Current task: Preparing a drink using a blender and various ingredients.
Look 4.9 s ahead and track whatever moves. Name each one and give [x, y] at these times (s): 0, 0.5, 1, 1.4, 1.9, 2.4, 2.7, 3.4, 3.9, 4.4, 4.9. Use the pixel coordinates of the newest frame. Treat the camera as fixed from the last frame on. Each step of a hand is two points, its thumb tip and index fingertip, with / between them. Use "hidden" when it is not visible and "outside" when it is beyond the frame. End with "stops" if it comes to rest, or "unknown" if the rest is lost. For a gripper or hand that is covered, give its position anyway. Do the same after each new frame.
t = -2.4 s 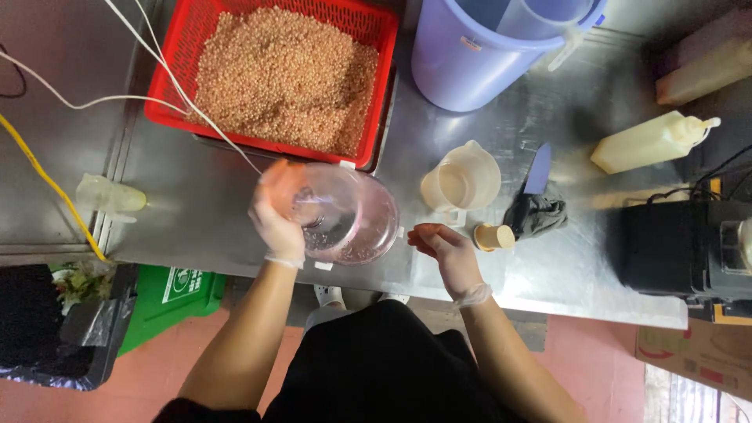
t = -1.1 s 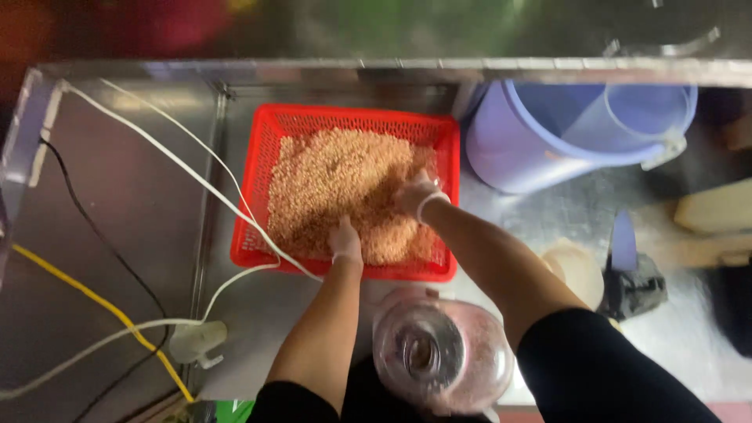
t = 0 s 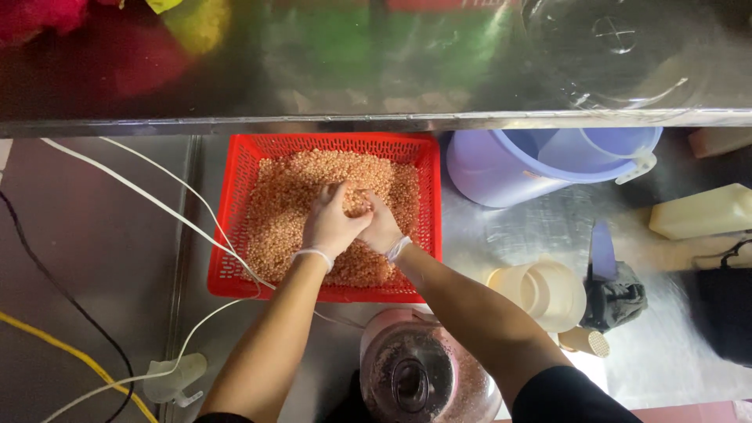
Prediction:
clear plastic cup: [358, 207] [350, 218] [368, 216] [428, 317] outside [440, 385] [444, 422] outside outside outside outside
left hand: [371, 213]/[347, 182] [353, 218]/[334, 177] [381, 232]/[376, 188] [444, 337]/[438, 285] outside outside/[423, 408] outside/[393, 413] outside/[385, 408] outside/[381, 399] outside/[378, 393] outside/[378, 391]
right hand: [345, 227]/[351, 196] [350, 246]/[356, 188] [349, 243]/[365, 193] [401, 335]/[415, 285] outside [400, 392]/[392, 357] [439, 421]/[428, 378] outside/[475, 401] outside/[473, 408] outside/[477, 395] outside/[487, 400]

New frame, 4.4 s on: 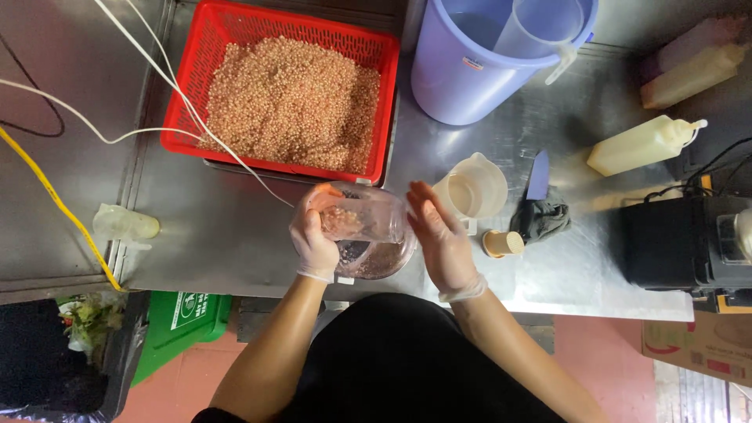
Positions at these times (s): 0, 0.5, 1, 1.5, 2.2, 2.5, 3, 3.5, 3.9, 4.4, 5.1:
clear plastic cup: [363, 220] [363, 225] [362, 218] [362, 210] [363, 196] [343, 170] [341, 52] [311, 92] [313, 65] [328, 51] [332, 47]
left hand: [308, 208]/[327, 188] [301, 211]/[328, 192] [297, 209]/[323, 187] [298, 204]/[323, 182] [317, 202]/[316, 176] [352, 172]/[314, 144] [259, 80]/[247, 77] [293, 74]/[287, 67] [279, 27]/[271, 13] [318, 19]/[312, 7] [333, 43]/outside
right hand: [427, 209]/[407, 191] [433, 210]/[414, 193] [417, 227]/[407, 215] [346, 245]/[347, 236] [404, 203]/[402, 175] [358, 171]/[343, 130] [350, 48]/[344, 34] [316, 105]/[312, 74] [311, 89]/[310, 59] [318, 84]/[322, 52] [344, 87]/[346, 32]

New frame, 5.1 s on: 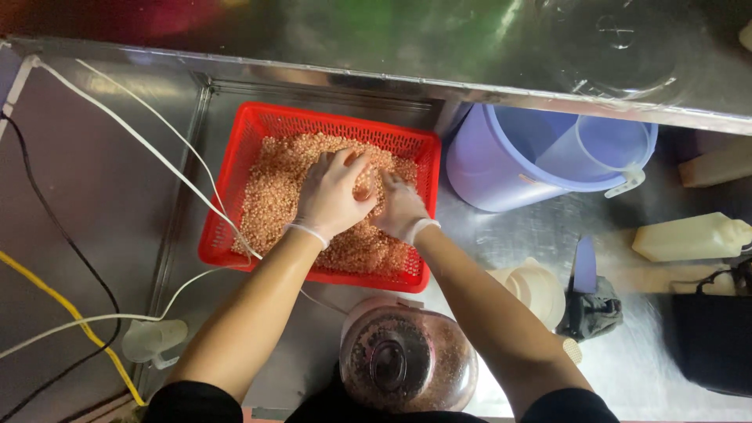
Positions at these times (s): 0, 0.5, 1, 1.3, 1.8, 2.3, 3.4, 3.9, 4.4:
clear plastic cup: [369, 188] [379, 195] [393, 215] [423, 313] [408, 373] [420, 381] [407, 348] [385, 333] [391, 353]
left hand: [372, 192]/[367, 155] [392, 198]/[393, 161] [409, 239]/[413, 195] [441, 337]/[442, 286] [398, 380]/[391, 337] [377, 384]/[382, 343] [370, 358]/[380, 325] [348, 347]/[358, 314] [338, 355]/[354, 323]
right hand: [377, 219]/[382, 167] [362, 204]/[371, 178] [373, 231]/[384, 196] [414, 325]/[420, 285] [417, 403]/[422, 352] [438, 419]/[428, 358] [514, 366]/[494, 355] [519, 376]/[498, 360] [471, 354]/[441, 333]

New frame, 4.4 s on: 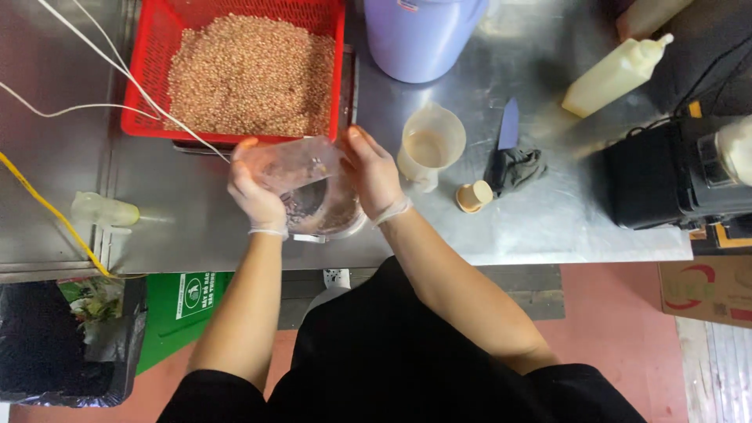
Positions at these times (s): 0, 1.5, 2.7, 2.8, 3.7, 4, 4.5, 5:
clear plastic cup: [294, 165] [280, 59] stops
cream juicer pusher with white cap: [475, 195] [494, 183] [256, 71] stops
left hand: [236, 161]/[253, 140] [285, 122]/[273, 106] [248, 183]/[237, 165] [238, 222]/[238, 210] [288, 184]/[254, 154] [309, 166]/[279, 133] [305, 164]/[278, 139] [247, 160]/[227, 139]
right hand: [349, 133]/[330, 131] [501, 191]/[515, 177] [351, 243]/[349, 236] [325, 248]/[321, 241] [383, 198]/[383, 189] [383, 203]/[385, 205] [400, 210]/[404, 213] [400, 198]/[402, 201]

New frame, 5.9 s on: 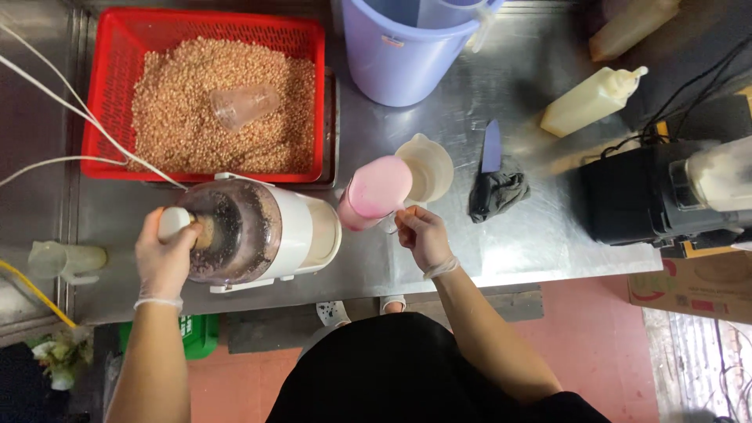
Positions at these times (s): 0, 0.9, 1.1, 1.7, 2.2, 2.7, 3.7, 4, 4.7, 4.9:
white juicer with clear lid: [253, 233] [253, 233] [253, 233] [253, 233] [253, 233] [253, 233] [253, 233] [253, 246] [362, 201] [408, 191]
cream juicer pusher with white cap: [179, 226] [179, 226] [179, 226] [179, 226] [179, 226] [179, 226] [179, 226] [160, 248] [343, 198] [437, 166]
clear juice collection jug: [375, 193] [394, 173] [400, 170] [406, 182] [468, 132] [460, 137] stops
left hand: [196, 226]/[173, 209] [195, 226]/[173, 211] [192, 227]/[169, 213] [182, 229]/[161, 218] [192, 259]/[168, 244] [195, 261]/[170, 244] [186, 245]/[157, 226] [195, 247]/[161, 214] [351, 213]/[323, 146] [430, 187]/[413, 123]
right hand: [402, 212]/[401, 222] [421, 194]/[419, 206] [423, 194]/[421, 202] [450, 188]/[446, 199] [480, 149]/[474, 155] [438, 211]/[421, 221] [429, 245]/[428, 245] [324, 265]/[324, 253] [396, 251]/[383, 241] [402, 248]/[385, 237]

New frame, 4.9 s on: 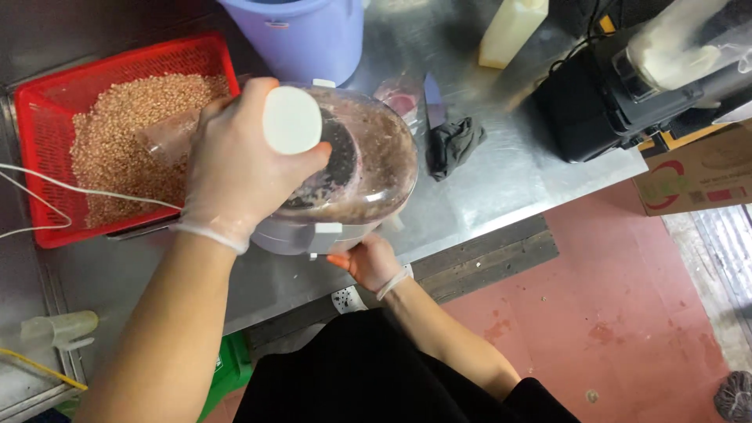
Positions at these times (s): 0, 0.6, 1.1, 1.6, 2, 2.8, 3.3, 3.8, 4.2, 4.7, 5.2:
white juicer with clear lid: [329, 167] [342, 166] [343, 168] [272, 187] [205, 273] [211, 263] stops
cream juicer pusher with white cap: [291, 120] [357, 93] [355, 92] [190, 175] [100, 300] [152, 276] stops
clear juice collection jug: [398, 99] [398, 99] [398, 99] [398, 99] [398, 99] [404, 99] [317, 225] [293, 233] [276, 239] stops
kitchen knife: [434, 106] [434, 106] [434, 106] [434, 106] [434, 106] [434, 106] [434, 106] [434, 106] [449, 106] [529, 120] hidden
dark grey cloth: [455, 145] [455, 145] [455, 145] [455, 145] [455, 145] [455, 145] [455, 145] [455, 145] [455, 145] [455, 145] [478, 120]
left hand: [321, 150]/[276, 87] [356, 128]/[315, 81] [359, 128]/[318, 85] [228, 187]/[176, 141] [139, 299]/[99, 275] [176, 285]/[127, 251] [179, 289]/[132, 252] [178, 295]/[125, 269] [375, 263]/[372, 255] [410, 221]/[418, 229] [392, 239]/[400, 248]
right hand: [354, 228]/[335, 222] [352, 228]/[327, 229] [351, 227]/[325, 230] [346, 225]/[331, 220] [286, 267]/[289, 265] [411, 113]/[411, 117] [328, 222]/[334, 219] [340, 230]/[334, 223] [448, 153]/[458, 146] [520, 159]/[529, 153] [502, 108]/[504, 105]

